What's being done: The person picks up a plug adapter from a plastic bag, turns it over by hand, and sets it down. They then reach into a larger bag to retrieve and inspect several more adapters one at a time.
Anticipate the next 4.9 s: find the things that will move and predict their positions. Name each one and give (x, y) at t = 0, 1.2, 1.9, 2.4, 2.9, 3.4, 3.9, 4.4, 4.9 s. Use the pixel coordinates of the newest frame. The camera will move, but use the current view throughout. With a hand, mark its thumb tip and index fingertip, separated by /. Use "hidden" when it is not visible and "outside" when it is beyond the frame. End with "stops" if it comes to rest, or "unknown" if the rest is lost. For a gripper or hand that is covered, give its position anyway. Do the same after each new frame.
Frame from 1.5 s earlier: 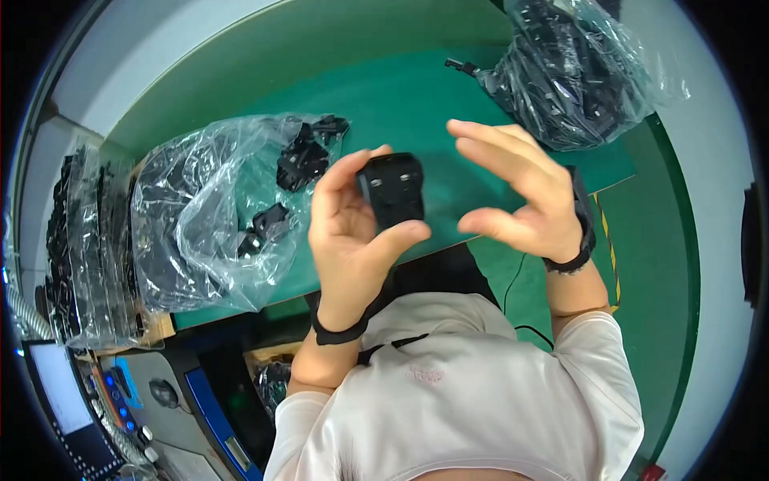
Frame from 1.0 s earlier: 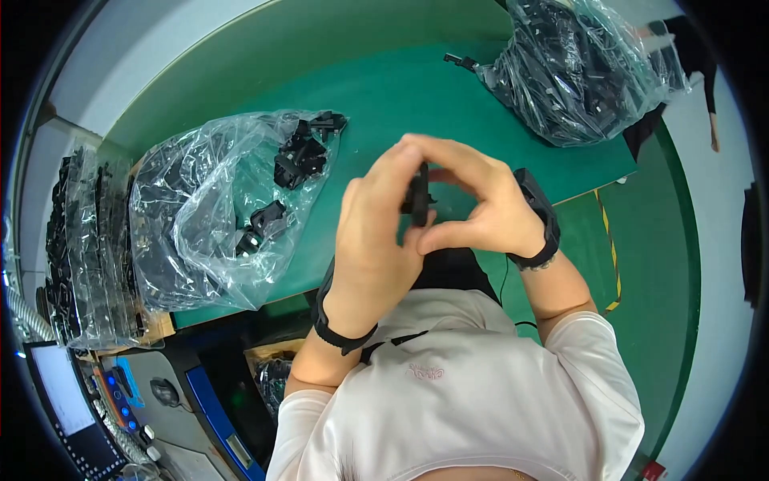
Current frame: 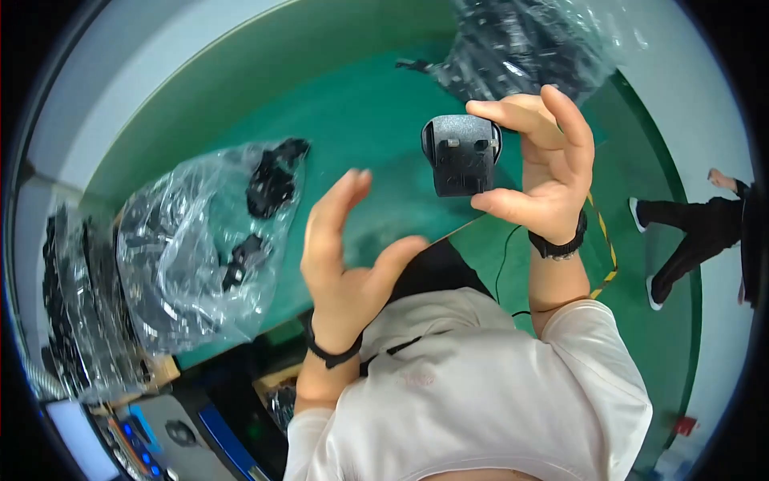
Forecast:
black plug adapter: (461, 154) (554, 119) outside hidden hidden hidden hidden hidden hidden
black plug adapter: hidden hidden hidden hidden hidden hidden hidden (278, 148) (325, 156)
left hand: (426, 247)/(360, 179) (400, 289)/(401, 269) outside outside outside outside (272, 244)/(286, 220) (253, 188)/(290, 146) (311, 187)/(292, 160)
right hand: (466, 209)/(527, 77) (544, 169)/(640, 86) outside (283, 220)/(264, 202) (264, 196)/(227, 161) (247, 203)/(230, 187) (258, 233)/(252, 218) (293, 178)/(294, 156) (349, 181)/(334, 151)

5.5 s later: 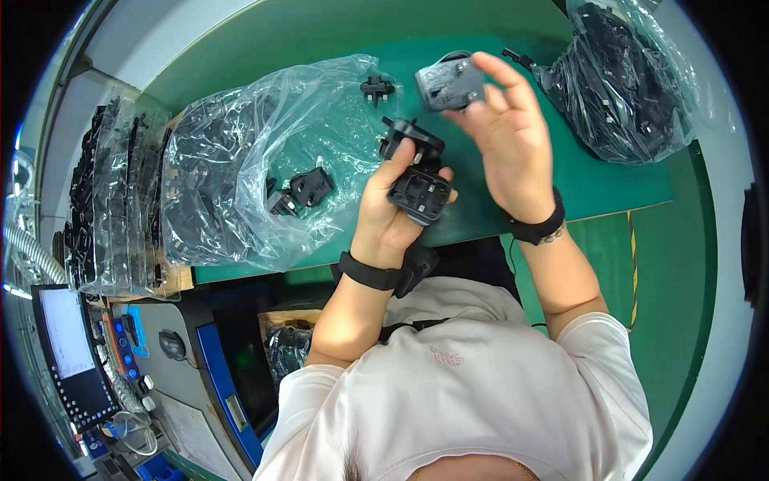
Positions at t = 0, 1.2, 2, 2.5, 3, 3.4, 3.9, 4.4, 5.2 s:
black plug adapter: (451, 83) (599, 134) (646, 136) (666, 113) hidden hidden hidden hidden hidden
black plug adapter: (412, 135) (431, 179) (420, 182) (424, 176) (460, 161) (487, 171) (473, 148) (473, 191) (639, 140)
black plug adapter: (419, 195) (431, 242) (421, 242) (423, 234) (448, 221) (445, 228) (438, 229) (416, 237) (412, 240)
left hand: (400, 143)/(422, 134) (399, 182)/(430, 142) (395, 182)/(419, 156) (399, 176)/(420, 152) (471, 176)/(458, 143) (486, 187)/(478, 154) (450, 156)/(460, 162) (447, 177)/(452, 184) (392, 175)/(411, 178)
right hand: (476, 105)/(472, 56) (576, 177)/(661, 81) (611, 168)/(706, 118) (636, 143)/(715, 101) (557, 172)/(560, 82) (503, 219)/(462, 139) (479, 195)/(483, 126) (495, 226)/(477, 148) (624, 178)/(666, 116)

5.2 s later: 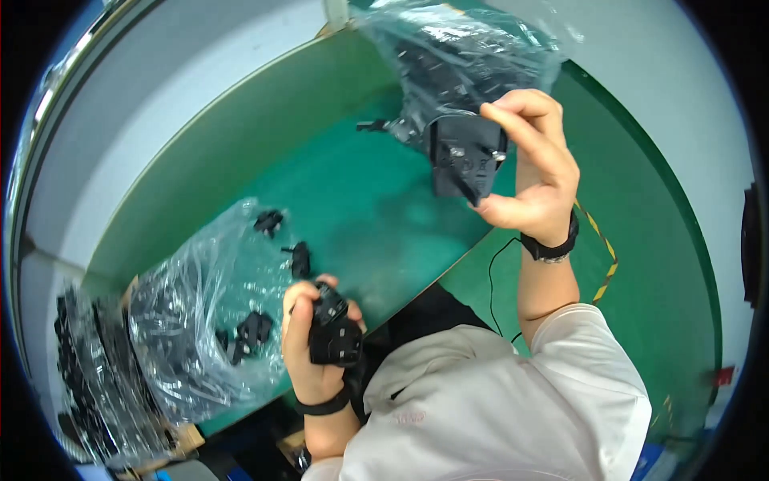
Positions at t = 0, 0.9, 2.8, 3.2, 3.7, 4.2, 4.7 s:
black plug adapter: (466, 155) (480, 137) hidden hidden hidden hidden hidden
black plug adapter: (328, 304) (329, 300) (381, 222) (474, 144) (471, 140) (484, 79) hidden
black plug adapter: (335, 342) (335, 336) (291, 309) (307, 310) (307, 312) (309, 310) (320, 289)
left hand: (294, 300)/(312, 294) (293, 295)/(312, 290) (338, 299)/(279, 286) (335, 305)/(295, 289) (333, 307)/(296, 291) (334, 305)/(298, 288) (339, 287)/(292, 248)
right hand: (473, 196)/(479, 113) (487, 178)/(500, 95) (406, 261)/(398, 161) (474, 200)/(522, 89) (474, 191)/(520, 83) (491, 115)/(532, 37) (411, 218)/(391, 158)

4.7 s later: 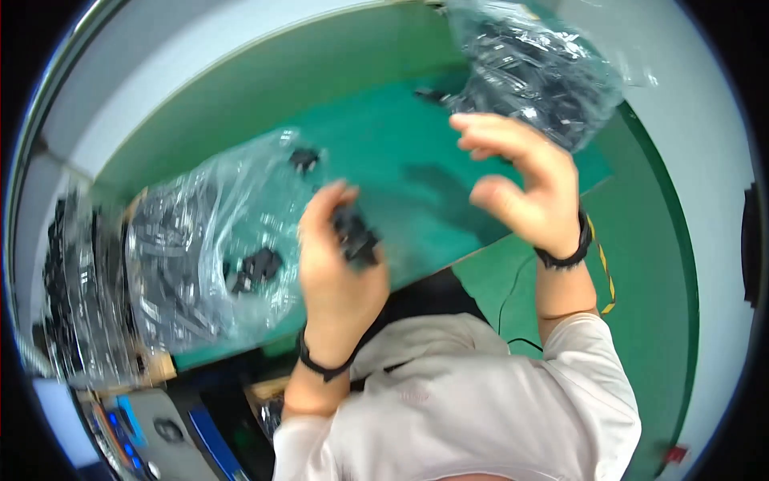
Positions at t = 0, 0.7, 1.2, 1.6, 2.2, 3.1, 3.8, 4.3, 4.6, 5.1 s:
black plug adapter: (354, 236) (398, 211) (401, 221) (551, 144) (558, 142) hidden hidden hidden hidden hidden
black plug adapter: (304, 159) (304, 159) (304, 159) (304, 159) (304, 159) (304, 159) (337, 165) (365, 171) (374, 178) (385, 184)
black plug adapter: (328, 200) (328, 200) (328, 200) (328, 200) (328, 200) (328, 200) (301, 205) (350, 188) (372, 214) (319, 249)
black plug adapter: (262, 265) (262, 265) (262, 265) (262, 265) (262, 265) (262, 265) (255, 262) (313, 218) (357, 237) (348, 260)
left hand: (372, 239)/(340, 184) (416, 257)/(321, 170) (421, 272)/(366, 190) (344, 256)/(314, 223) unknown
right hand: (477, 185)/(472, 121) (423, 256)/(430, 142) (429, 262)/(448, 138) (537, 197)/(629, 111) (540, 195)/(637, 112) (538, 24)/(542, 6) (298, 221)/(272, 202) (365, 187)/(345, 162) (378, 245)/(359, 182) (391, 217)/(387, 166)

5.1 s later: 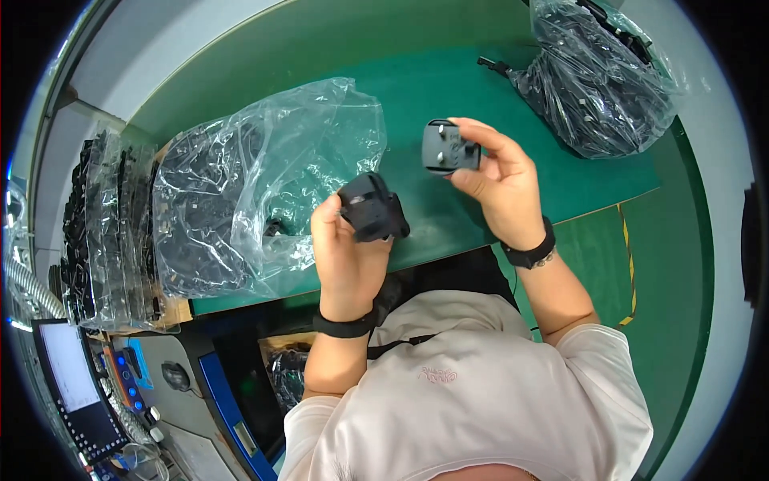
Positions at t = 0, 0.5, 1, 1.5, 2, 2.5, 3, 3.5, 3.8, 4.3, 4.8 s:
black plug adapter: (447, 147) (400, 218) (555, 137) (673, 76) (670, 62) (654, 34) hidden hidden hidden hidden hidden
black plug adapter: (368, 204) (356, 152) (367, 105) outside outside outside (485, 7) (514, 38) (556, 44) (568, 41) (643, 22)
black plug adapter: (394, 220) (386, 174) (385, 144) (359, 21) (310, 19) (308, 14) (348, 7) (394, 3) (423, 3) outside outside
left hand: (332, 193)/(369, 183) (322, 168)/(367, 153) (316, 122)/(356, 104) outside (194, 1)/outside (173, 5)/outside outside outside/(513, 10) outside outside outside
right hand: (449, 181)/(453, 128) (400, 258)/(421, 208) (535, 195)/(590, 158) (661, 116)/(714, 139) (660, 102)/(711, 125) (651, 57)/(686, 71) (583, 77)/outside (532, 92)/outside (558, 91)/outside (568, 87)/outside (641, 30)/(671, 24)

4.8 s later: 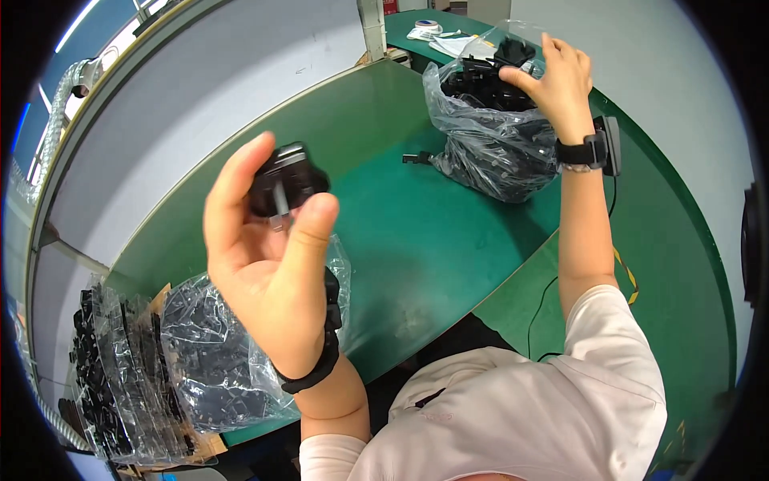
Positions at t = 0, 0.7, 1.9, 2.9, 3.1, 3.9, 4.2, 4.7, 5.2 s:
black plug adapter: (286, 183) (384, 171) (462, 151) (498, 57) hidden hidden hidden hidden hidden
large clear plastic bag of adapters: (240, 349) (240, 349) (240, 349) (240, 349) (240, 349) (240, 349) (240, 349) (217, 349) (231, 333)
full clear plastic bag of adapters: (499, 126) (499, 126) (499, 126) (499, 126) (502, 134) (492, 131) (475, 168) stops
left hand: (332, 191)/(255, 148) (405, 213)/(360, 131) (339, 251)/(250, 143) (433, 101)/(390, 112) (437, 87)/(435, 100) (415, 74)/(404, 76) (361, 333)/(303, 327) (249, 346)/(215, 327) (209, 423)/(190, 425)
right hand: (513, 67)/(535, 39) (415, 211)/(396, 117) (461, 214)/(468, 99) (509, 48)/(506, 29) (502, 60)/(487, 17) (492, 38)/(476, 25) (404, 221)/(385, 218) (219, 367)/(189, 350) (230, 394)/(201, 384)

